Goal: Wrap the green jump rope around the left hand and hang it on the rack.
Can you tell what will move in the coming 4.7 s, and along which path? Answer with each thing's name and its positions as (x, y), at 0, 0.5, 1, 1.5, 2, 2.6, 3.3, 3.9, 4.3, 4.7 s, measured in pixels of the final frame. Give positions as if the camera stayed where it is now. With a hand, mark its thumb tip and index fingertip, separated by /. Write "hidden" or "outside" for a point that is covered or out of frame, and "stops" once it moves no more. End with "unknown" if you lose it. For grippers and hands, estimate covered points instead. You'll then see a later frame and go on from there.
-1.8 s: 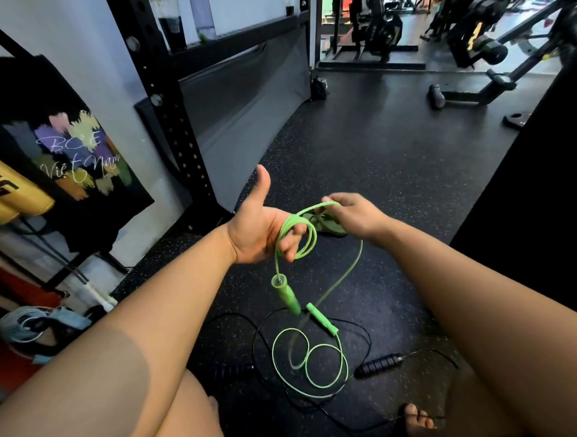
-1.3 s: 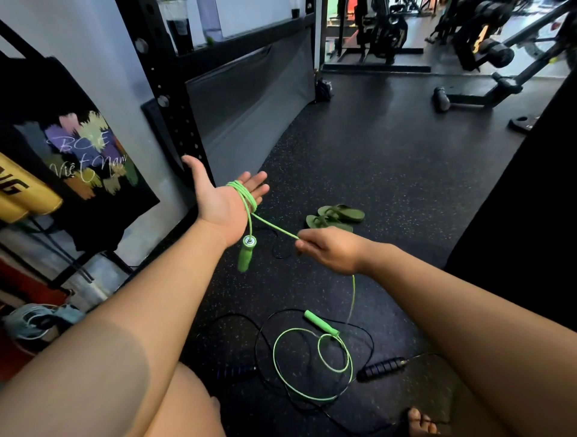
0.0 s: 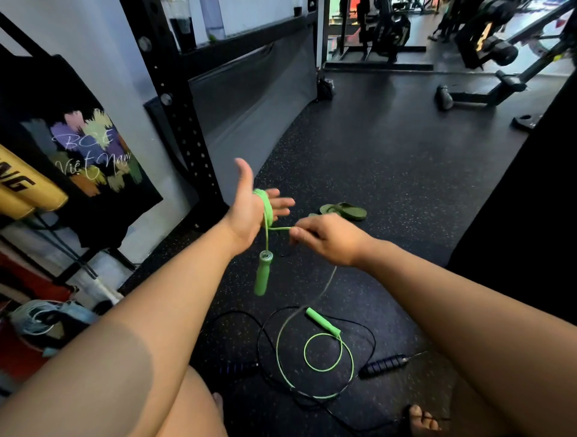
green jump rope: (268, 225) (290, 258) (269, 214) (283, 260) (277, 227) (276, 238) (281, 232) (275, 231) (289, 254) (289, 239)
left hand: (239, 164)/(285, 198) (258, 162)/(302, 231) (202, 156)/(274, 175) (289, 192)/(311, 267) (220, 154)/(278, 198) (261, 172)/(300, 222) (227, 153)/(283, 197) (255, 174)/(306, 217) (272, 177)/(308, 241) (232, 158)/(291, 207)
right hand: (292, 231)/(296, 240) (308, 208)/(324, 229) (293, 249)/(296, 267) (296, 245)/(313, 238) (307, 225)/(315, 250) (286, 233)/(293, 235) (304, 220)/(306, 245) (282, 231)/(289, 231) (300, 218)/(315, 218) (307, 221)/(309, 240)

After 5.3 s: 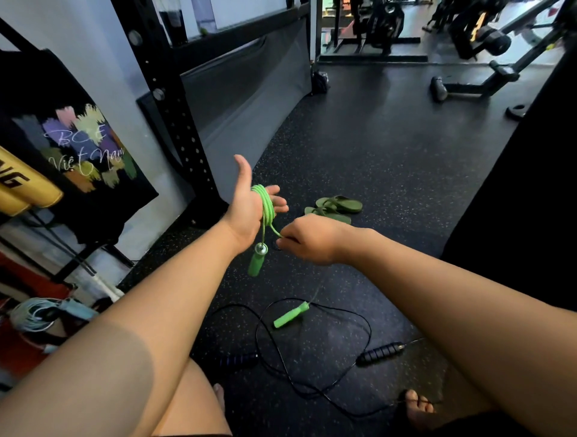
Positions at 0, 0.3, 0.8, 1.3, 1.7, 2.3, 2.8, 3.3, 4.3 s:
green jump rope: (268, 219) (278, 238) (286, 243) (263, 204) (280, 238) (284, 231) (257, 204) (285, 247) (232, 254)
left hand: (243, 161)/(286, 198) (284, 176)/(306, 235) (245, 156)/(291, 215) (198, 147)/(263, 174) (274, 177)/(312, 242) (230, 150)/(284, 206) (206, 148)/(263, 177) (279, 177)/(313, 237) (223, 182)/(239, 243)
right hand: (279, 239)/(298, 247) (282, 228)/(296, 210) (302, 200)/(308, 222) (289, 255)/(286, 266) (286, 228)/(298, 239) (305, 198)/(312, 226) (278, 242)/(282, 247) (279, 224)/(292, 212) (239, 236)/(238, 231)

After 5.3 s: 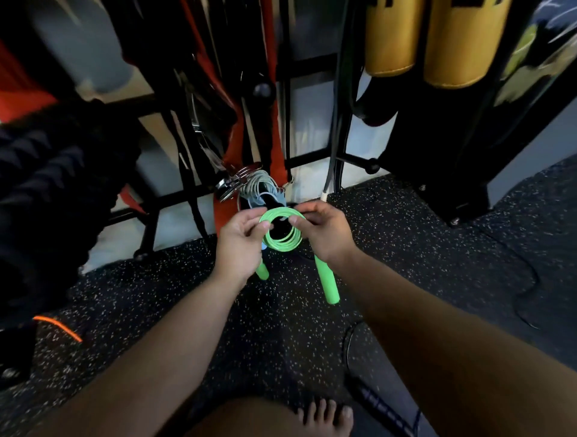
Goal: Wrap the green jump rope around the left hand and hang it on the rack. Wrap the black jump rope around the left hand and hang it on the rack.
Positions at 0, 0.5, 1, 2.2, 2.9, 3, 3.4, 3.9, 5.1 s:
green jump rope: (284, 243) (273, 218) (262, 196) (273, 212) stops
black jump rope: (371, 398) (371, 398) (371, 398) (371, 398) (371, 398) (422, 436) (430, 435) outside hidden
left hand: (267, 224)/(267, 212) (258, 200)/(260, 191) (246, 195)/(243, 197) outside (388, 398)/(367, 378) (381, 389)/(351, 363) (381, 384)/(380, 375) outside unknown
right hand: (291, 220)/(295, 214) (281, 198)/(282, 194) (268, 184)/(275, 186) outside outside outside outside outside unknown

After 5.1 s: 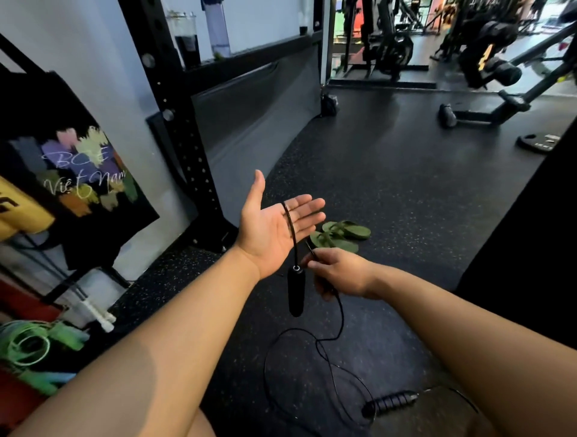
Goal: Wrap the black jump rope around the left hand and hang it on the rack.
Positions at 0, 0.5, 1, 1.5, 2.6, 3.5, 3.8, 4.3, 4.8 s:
black jump rope: (341, 320) (344, 325) (356, 327) (347, 311) (318, 267) (309, 275) (312, 272) (290, 234) (301, 271)
left hand: (261, 174)/(313, 200) (248, 177)/(303, 207) (294, 194)/(345, 267) (232, 175)/(315, 194) (274, 186)/(352, 241) (300, 204)/(341, 279) (285, 190)/(346, 263) (230, 177)/(305, 196) (302, 207)/(333, 281)
right hand: (309, 262)/(306, 272) (294, 261)/(312, 269) (326, 237)/(348, 241) (315, 265)/(321, 289) (331, 241)/(334, 263) (319, 250)/(328, 249) (336, 238)/(343, 255) (312, 283)/(321, 297) (320, 253)/(328, 249)

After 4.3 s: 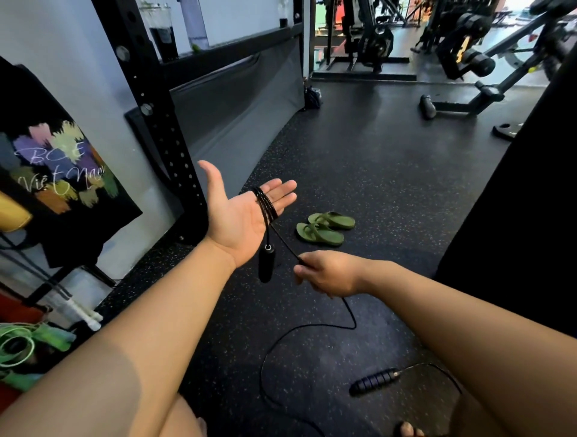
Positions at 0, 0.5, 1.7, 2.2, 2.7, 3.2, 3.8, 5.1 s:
black jump rope: (271, 223) (284, 258) (284, 259) (284, 233) (257, 223) (288, 259) (258, 214) (265, 219)
left hand: (207, 166)/(284, 184) (279, 193)/(313, 265) (280, 191)/(319, 264) (225, 163)/(308, 214) (219, 164)/(277, 193) (266, 174)/(317, 256) (193, 162)/(272, 178) (198, 168)/(276, 183)
right hand: (294, 267)/(302, 281) (299, 237)/(306, 233) (296, 244)/(305, 242) (309, 223)/(312, 247) (286, 249)/(293, 273) (307, 219)/(323, 234) (296, 256)/(299, 277) (286, 261)/(290, 274)

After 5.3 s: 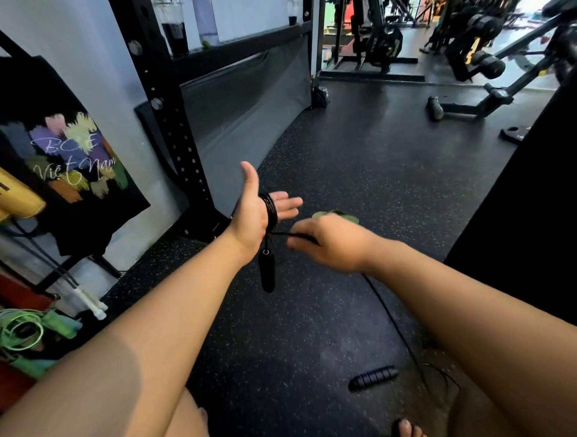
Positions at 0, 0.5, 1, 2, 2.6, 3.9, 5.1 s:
black jump rope: (270, 223) (295, 248) (270, 209) (293, 235) (269, 215) (268, 208) (279, 226)
left hand: (247, 167)/(298, 203) (268, 169)/(320, 246) (206, 161)/(283, 178) (238, 162)/(318, 223) (224, 163)/(285, 187) (199, 159)/(282, 176) (225, 153)/(300, 222)
right hand: (290, 240)/(297, 245) (318, 210)/(326, 219) (307, 251)/(310, 266) (312, 204)/(312, 233) (302, 257)/(305, 275) (303, 265)/(307, 280) (305, 229)/(317, 261)

